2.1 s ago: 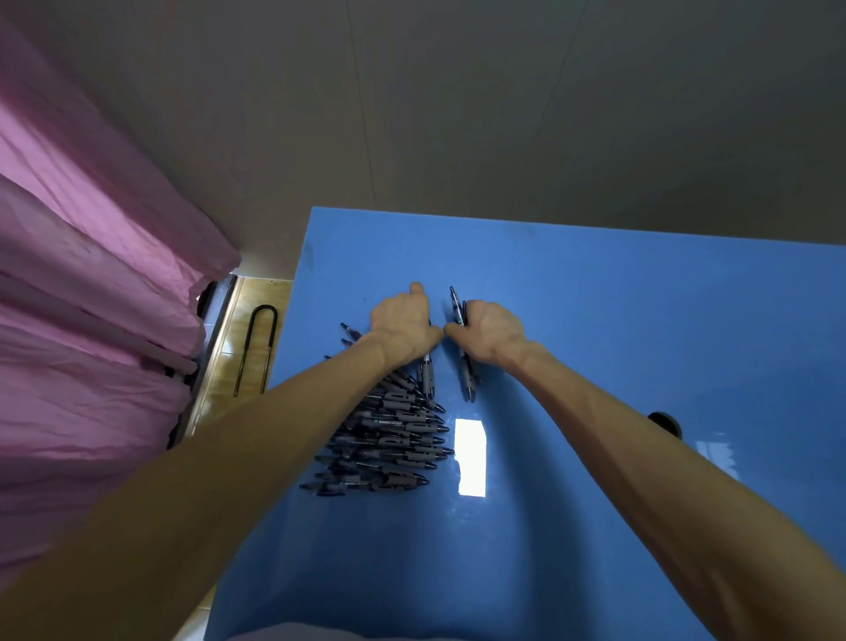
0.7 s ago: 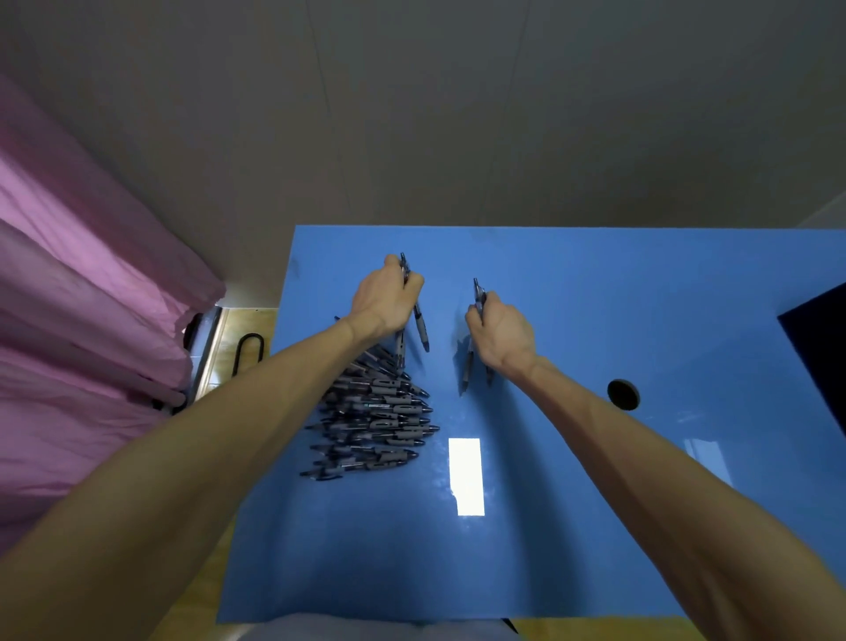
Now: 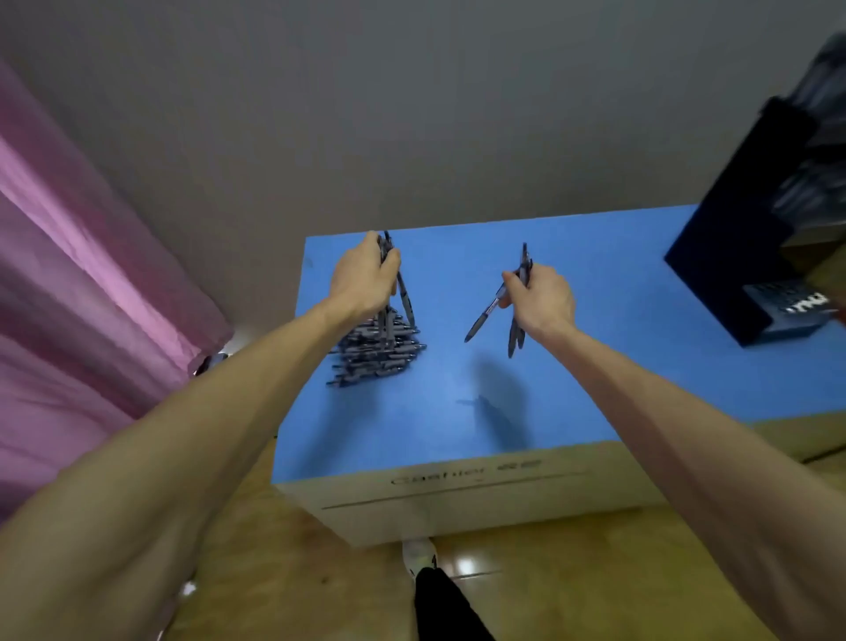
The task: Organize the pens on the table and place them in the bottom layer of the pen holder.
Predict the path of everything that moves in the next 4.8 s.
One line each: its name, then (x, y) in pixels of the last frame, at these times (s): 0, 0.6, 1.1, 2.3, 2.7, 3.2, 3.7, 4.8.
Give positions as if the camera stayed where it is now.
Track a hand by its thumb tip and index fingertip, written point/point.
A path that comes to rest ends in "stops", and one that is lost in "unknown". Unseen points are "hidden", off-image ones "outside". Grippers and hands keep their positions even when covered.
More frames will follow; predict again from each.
bunch of black pens: (393, 288) (732, 323) outside outside outside (825, 162) (825, 167) (816, 168)
bunch of black pens: (513, 299) outside outside outside outside outside outside outside
left hand: (391, 249)/(384, 264) (780, 251)/(745, 271) outside outside outside outside/(837, 138) outside/(838, 144) (845, 153)/(832, 152)
right hand: (513, 271)/(508, 294) outside outside outside outside outside outside outside

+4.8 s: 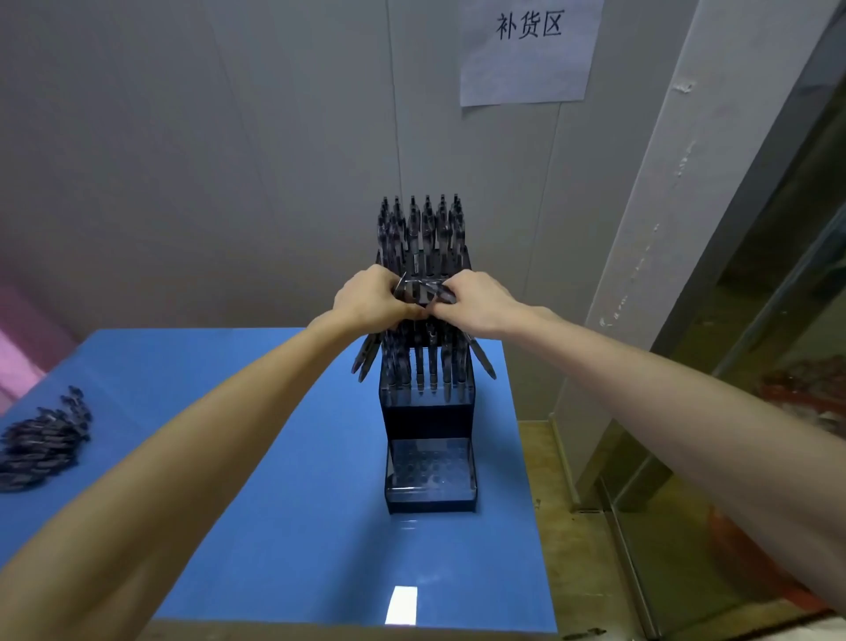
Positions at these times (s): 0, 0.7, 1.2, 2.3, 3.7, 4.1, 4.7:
bunch of black pens: (381, 330) (376, 336) (368, 318) (354, 270) (375, 307) (380, 303) (381, 312)
bunch of black pens: (457, 320) (453, 285) (466, 262) (436, 293) (443, 300) (426, 293) (430, 301)
left hand: (426, 315)/(399, 315) (421, 326)/(391, 322) (392, 271)/(381, 297) (396, 248)/(382, 239) (398, 293)/(392, 288) (398, 296)/(389, 306) (395, 307)/(383, 320)
right hand: (433, 306)/(454, 316) (427, 266)/(461, 285) (455, 236)/(484, 262) (431, 297)/(445, 308) (426, 302)/(443, 309) (406, 297)/(431, 306) (421, 316)/(436, 323)

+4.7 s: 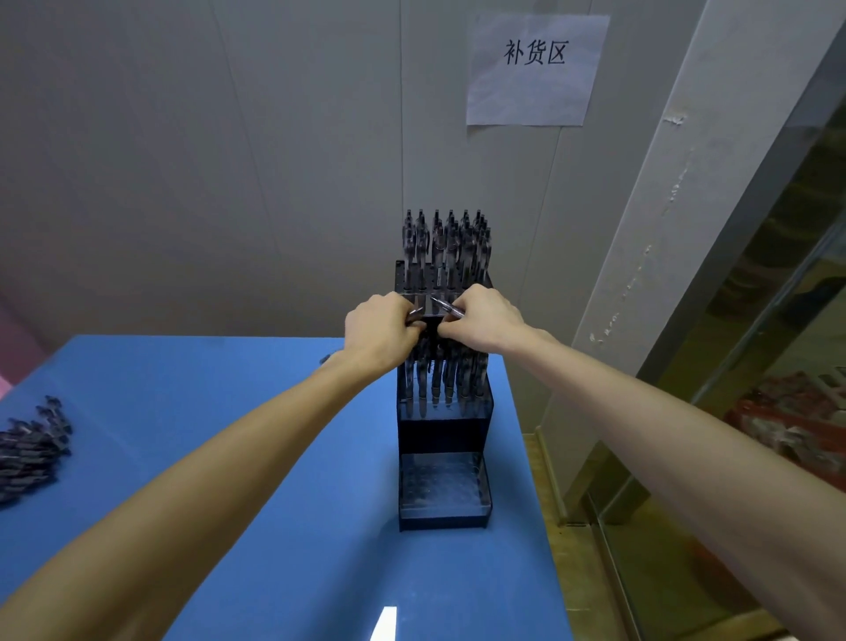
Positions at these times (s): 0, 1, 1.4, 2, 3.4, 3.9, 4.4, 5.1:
bunch of black pens: (403, 324) (410, 338) (418, 346) (426, 359) hidden hidden hidden hidden
bunch of black pens: (453, 315) (486, 324) (495, 335) (464, 344) hidden hidden hidden hidden
left hand: (417, 319)/(405, 332) (415, 290)/(416, 299) (432, 308)/(432, 304) (440, 333)/(444, 330) (438, 369)/(433, 340) (402, 459)/(372, 388) outside outside
right hand: (444, 329)/(458, 336) (462, 309)/(492, 332) (478, 325)/(490, 336) (456, 323)/(460, 326) (451, 357)/(469, 347) (472, 460)/(497, 390) outside/(325, 601) outside

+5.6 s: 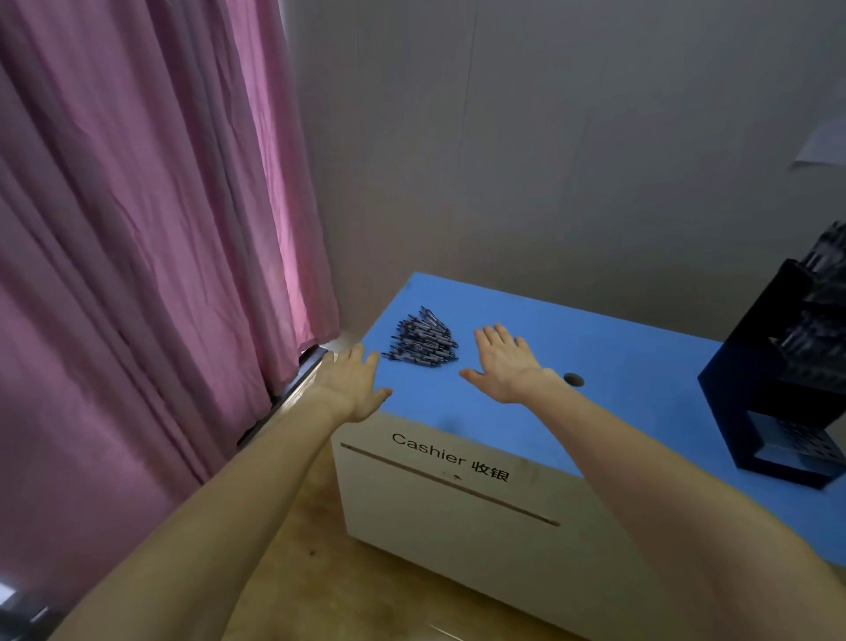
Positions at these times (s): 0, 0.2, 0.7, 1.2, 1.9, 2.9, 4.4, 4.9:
bunch of black pens: hidden hidden (434, 308) (432, 312) (447, 313) (453, 323) (457, 326) (470, 323)
left hand: (388, 386)/(373, 349) (385, 365)/(372, 333) (396, 321)/(392, 306) (408, 320)/(407, 311) (418, 316)/(417, 311) (430, 319)/(433, 313) (423, 321)/(434, 316) (440, 310)/(433, 302)
right hand: (463, 367)/(480, 327) (453, 350)/(471, 321) (446, 308)/(450, 301) (431, 319)/(438, 316) (438, 315)/(451, 312) (447, 319)/(459, 323) (451, 320)/(460, 323) (463, 316)/(473, 321)

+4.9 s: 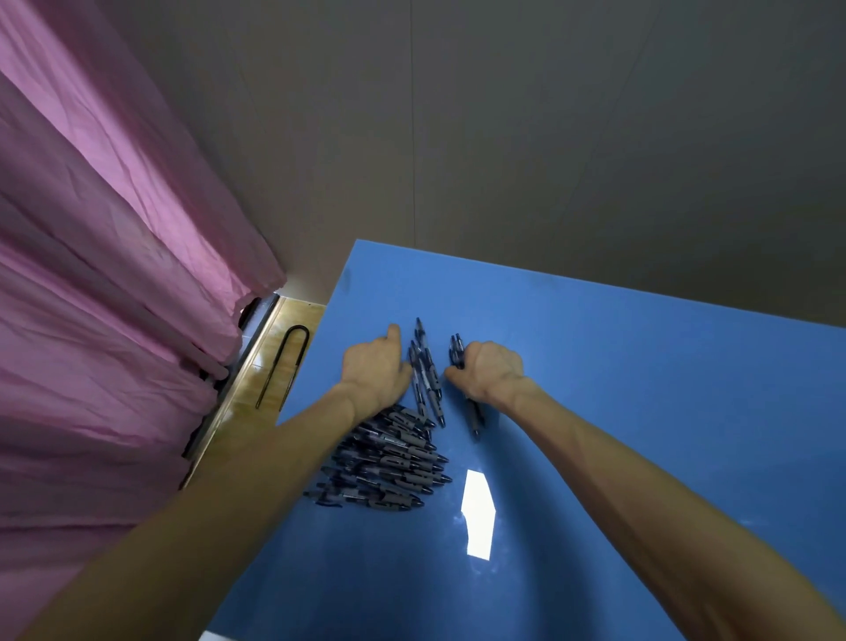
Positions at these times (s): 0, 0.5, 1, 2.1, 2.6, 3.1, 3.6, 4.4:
bunch of black pens: (424, 375) (443, 368) (435, 370) (449, 408) outside outside hidden outside
bunch of black pens: (467, 383) (477, 382) (500, 378) (588, 449) outside hidden hidden hidden
left hand: (408, 356)/(393, 335) (456, 361)/(426, 340) (440, 340)/(427, 337) (463, 362)/(466, 365) outside unknown
right hand: (452, 364)/(472, 373) (463, 375)/(484, 372) (495, 361)/(510, 364) (571, 413)/(562, 443) outside unknown

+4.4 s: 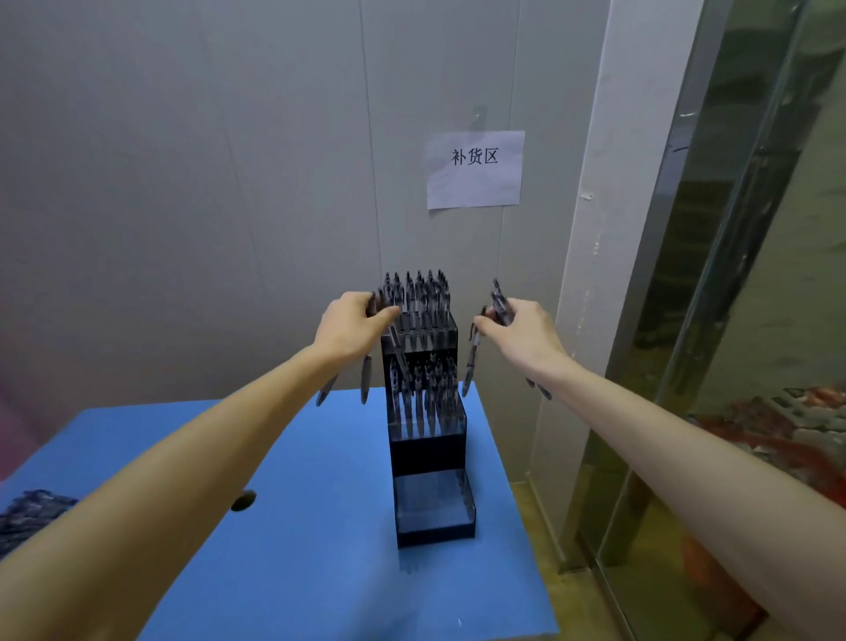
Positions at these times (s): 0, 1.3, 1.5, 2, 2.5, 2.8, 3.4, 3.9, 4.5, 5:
bunch of black pens: (369, 348) (432, 446) (433, 447) (431, 465) (434, 468) (438, 465) (433, 463) (428, 460) (442, 456) (439, 453)
bunch of black pens: (497, 336) (482, 419) (481, 421) (476, 423) (472, 422) (469, 430) (476, 437) (495, 450) (487, 446) (470, 455)
left hand: (395, 303)/(377, 325) (446, 432)/(434, 446) (444, 432)/(438, 447) (447, 442)/(438, 454) (444, 449)/(433, 463) (446, 448)/(431, 460) (445, 444)/(429, 464) (437, 428)/(425, 445) (451, 438)/(443, 441) (445, 435)/(437, 441)
right hand: (481, 316)/(491, 330) (477, 418)/(486, 428) (472, 422)/(481, 429) (469, 420)/(480, 430) (464, 419)/(480, 428) (458, 432)/(475, 440) (460, 431)/(484, 450) (483, 430)/(500, 449) (475, 436)/(492, 454) (464, 452)/(477, 459)

